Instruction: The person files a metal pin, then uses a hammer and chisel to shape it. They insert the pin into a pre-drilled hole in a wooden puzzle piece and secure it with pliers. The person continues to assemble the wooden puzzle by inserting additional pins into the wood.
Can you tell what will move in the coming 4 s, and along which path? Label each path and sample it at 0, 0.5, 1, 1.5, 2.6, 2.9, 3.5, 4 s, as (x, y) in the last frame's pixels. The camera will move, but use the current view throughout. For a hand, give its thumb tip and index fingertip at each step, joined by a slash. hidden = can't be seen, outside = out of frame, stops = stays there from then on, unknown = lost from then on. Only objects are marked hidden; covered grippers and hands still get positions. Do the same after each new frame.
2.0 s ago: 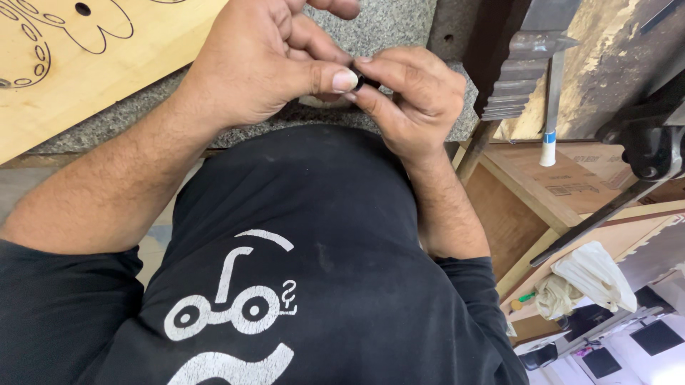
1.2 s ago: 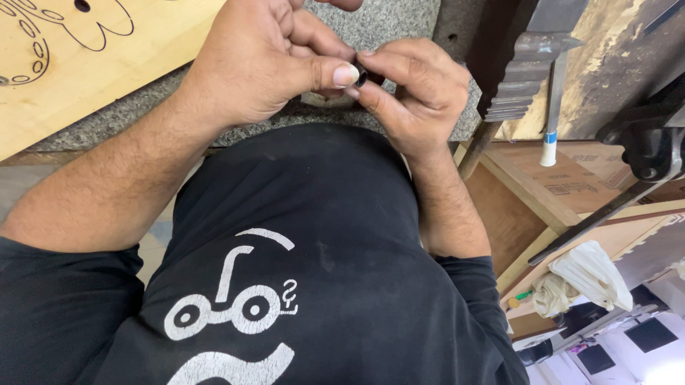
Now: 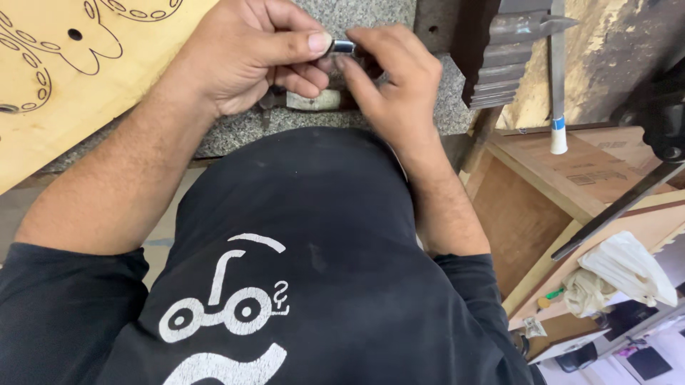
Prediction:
large cross-peen hammer with wooden handle: (483, 130) (483, 130) (444, 90) (451, 89) (442, 142) (445, 137) stops
small curved steel strip: (326, 47) (348, 74) (386, 73) (382, 64) hidden hidden hidden hidden
left hand: (318, 38)/(324, 44) (338, 75)/(338, 67) (374, 74)/(369, 73) (369, 65)/(366, 68) (354, 45)/(355, 58) stops
right hand: (344, 59)/(353, 32) (365, 86)/(371, 70) (430, 131)/(454, 118) (433, 139)/(455, 126) (404, 224)/(449, 198) stops

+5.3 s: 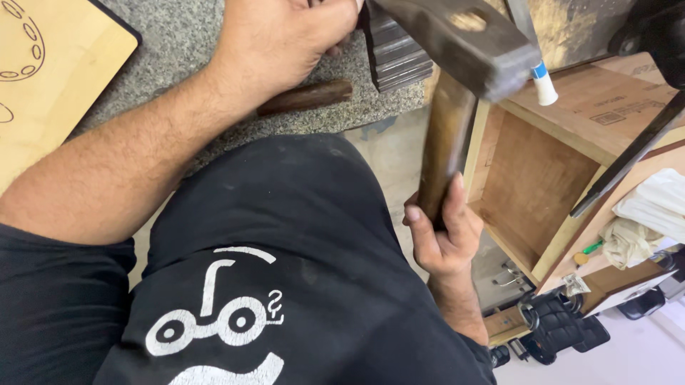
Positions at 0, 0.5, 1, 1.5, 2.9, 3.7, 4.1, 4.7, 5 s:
large cross-peen hammer with wooden handle: (454, 105) (478, 121) (455, 141) (444, 123) (531, 33) (494, 76) stops
small curved steel strip: hidden (362, 12) (364, 31) (362, 29) hidden outside outside (314, 14) (318, 18)
small curved steel strip: hidden hidden (226, 43) (226, 43) (226, 43) (288, 3) outside (325, 15) (330, 18)
left hand: outside/(348, 19) (342, 22)/(344, 33) (348, 41)/(344, 44) (349, 39)/(345, 42) outside outside outside (298, 5)/outside (300, 5)/outside
right hand: (415, 207)/(461, 174) (418, 218)/(470, 187) (407, 224)/(452, 195) (405, 215)/(448, 186) (499, 94)/(548, 64) outside outside (313, 44)/outside (312, 41)/outside

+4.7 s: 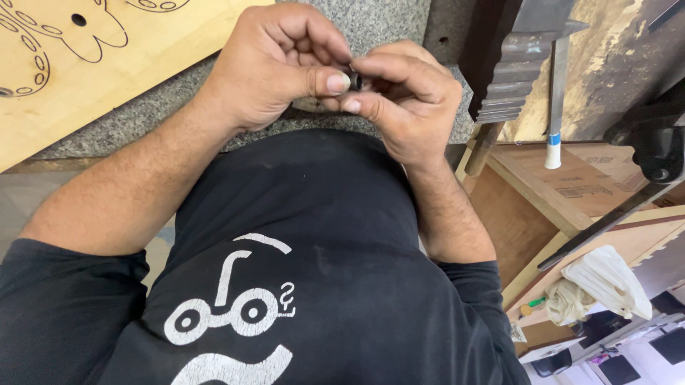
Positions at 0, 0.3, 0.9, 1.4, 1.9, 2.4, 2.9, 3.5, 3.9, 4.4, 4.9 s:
small curved steel strip: (359, 81) (362, 84) (362, 90) (361, 90) (359, 90) (356, 89) (356, 88) (354, 91) stops
left hand: (341, 74)/(342, 54) (344, 75)/(348, 52) (345, 83)/(350, 40) (345, 85)/(348, 22) (346, 86)/(346, 25) (342, 85)/(341, 20) (338, 81)/(330, 28) (335, 80)/(323, 18) (335, 76)/(325, 17) (336, 76)/(331, 69) (338, 78)/(331, 69)
right hand: (347, 103)/(362, 63) (347, 100)/(362, 69) (345, 99)/(360, 72) (341, 96)/(357, 71) (339, 105)/(348, 74) (338, 99)/(350, 68) (334, 96)/(347, 65) (335, 96)/(346, 64) stops

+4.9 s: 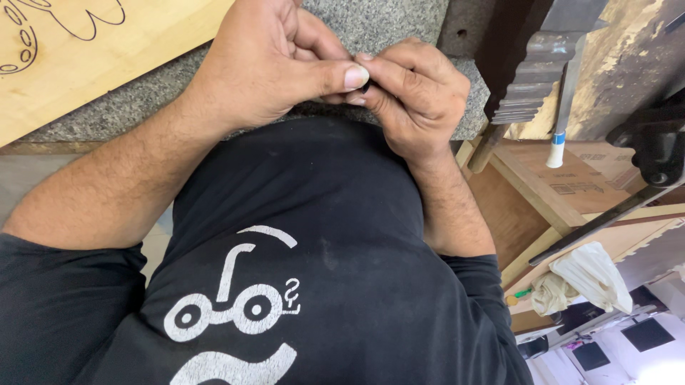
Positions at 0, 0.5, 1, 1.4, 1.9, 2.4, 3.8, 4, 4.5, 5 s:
large cross-peen hammer with wooden handle: (488, 147) (488, 147) (488, 147) (488, 147) (488, 147) (488, 147) (488, 147) (488, 147) (492, 107) (457, 107)
small curved steel strip: (364, 84) (360, 84) (359, 80) (362, 81) (361, 78) (364, 79) (348, 54) (355, 65) (371, 93) (377, 81)
small curved steel strip: (367, 85) (365, 86) (365, 83) (367, 81) (367, 78) (370, 79) (382, 42) (261, 80) stops
left hand: (356, 70)/(348, 57) (351, 68)/(346, 57) (347, 65)/(351, 60) (349, 80)/(349, 54) (352, 80)/(347, 56) (354, 81)/(353, 57) (343, 44)/(345, 28) (346, 49)/(349, 40) (365, 84)/(366, 81) (367, 77)/(366, 66)
right hand: (348, 90)/(362, 59) (348, 87)/(361, 60) (350, 89)/(361, 59) (349, 88)/(363, 58) (349, 88)/(363, 55) (350, 88)/(366, 57) (373, 53)/(385, 21) (370, 103)/(389, 71) (459, 149)/(490, 144) (434, 154)/(460, 148)

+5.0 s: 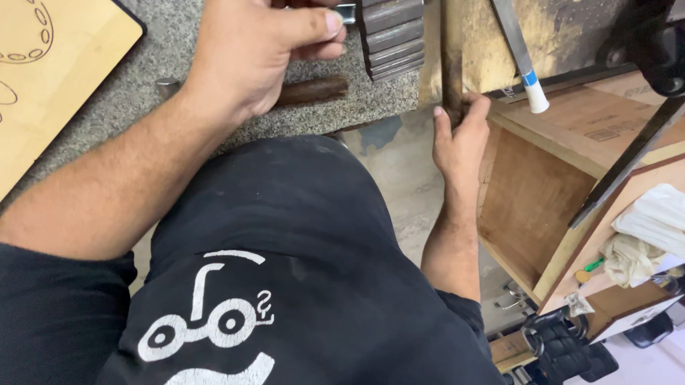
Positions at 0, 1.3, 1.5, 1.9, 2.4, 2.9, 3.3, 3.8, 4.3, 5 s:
large cross-peen hammer with wooden handle: (452, 53) (471, 131) (468, 128) (454, 135) (444, 124) (436, 118) (454, 129) (451, 132) (509, 85) (485, 89)
small curved steel strip: (345, 14) (371, 32) (374, 29) (374, 29) (371, 28) (369, 29) (367, 30) (374, 37) (374, 25) outside
left hand: (333, 13)/(329, 1) (360, 36)/(349, 49) (363, 30)/(356, 38) (366, 29)/(360, 36) (362, 29)/(354, 37) (360, 30)/(354, 37) (358, 34)/(348, 42) (365, 35)/(355, 45) (351, 24)/(347, 24) outside
right hand: (439, 108)/(465, 95) (408, 217)/(464, 181) (408, 216)/(462, 182) (405, 208)/(447, 175) (410, 210)/(455, 178) (410, 210)/(452, 175) (413, 214)/(455, 177) (415, 217)/(463, 186) (449, 163)/(499, 135) (377, 43)/(384, 22)

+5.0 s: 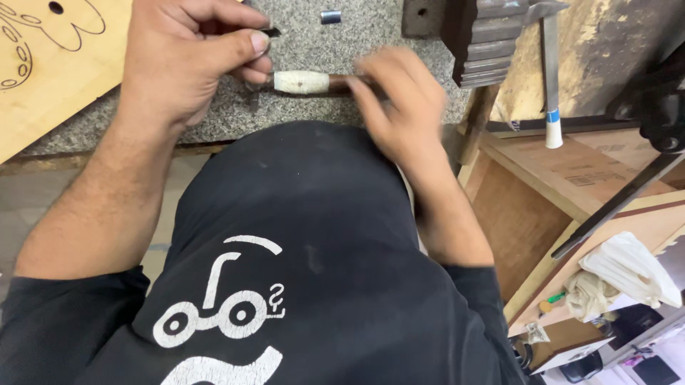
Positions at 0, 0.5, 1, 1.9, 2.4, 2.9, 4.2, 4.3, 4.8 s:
small curved steel strip: (270, 33) (273, 32) (299, 51) (299, 76) (297, 78) (296, 80) (292, 99) (290, 99) (289, 91)
small curved steel strip: (331, 17) (335, 22) (303, 44) (299, 74) (296, 76) (294, 79) (289, 96) (289, 97) (287, 89)
left hand: (259, 34)/(262, 20) (262, 37)/(266, 28) (286, 57)/(292, 44) (284, 72)/(301, 74) (282, 70)/(301, 70) (281, 71)/(297, 72) (290, 117)/(287, 90) (288, 112)/(280, 86) (282, 93)/(274, 76)
right hand: (367, 80)/(373, 63) (339, 31)/(338, 13) (309, 49)/(322, 40) (286, 88)/(296, 49) (283, 81)/(292, 50) (278, 85)/(288, 54) (279, 116)/(296, 68) (284, 124)/(305, 62) (286, 131)/(297, 80)

